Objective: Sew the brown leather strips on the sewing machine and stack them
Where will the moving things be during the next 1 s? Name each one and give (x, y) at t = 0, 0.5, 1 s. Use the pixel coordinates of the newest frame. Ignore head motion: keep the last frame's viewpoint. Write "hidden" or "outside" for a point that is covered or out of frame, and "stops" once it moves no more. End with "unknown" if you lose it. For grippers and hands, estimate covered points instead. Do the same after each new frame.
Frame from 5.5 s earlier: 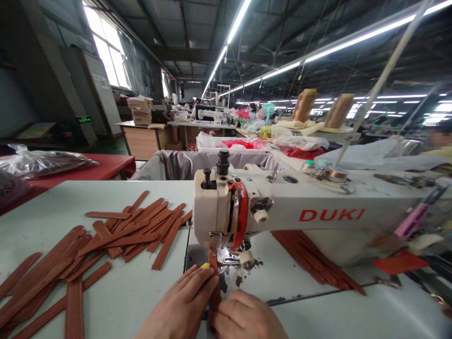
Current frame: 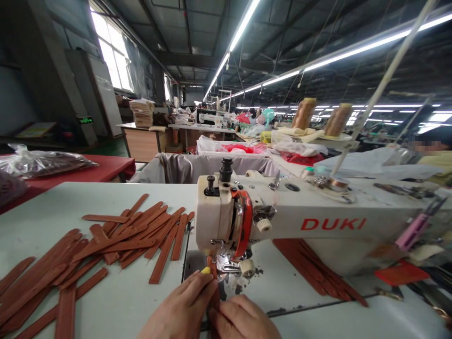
brown leather strip: (214, 292) (213, 286) (212, 270)

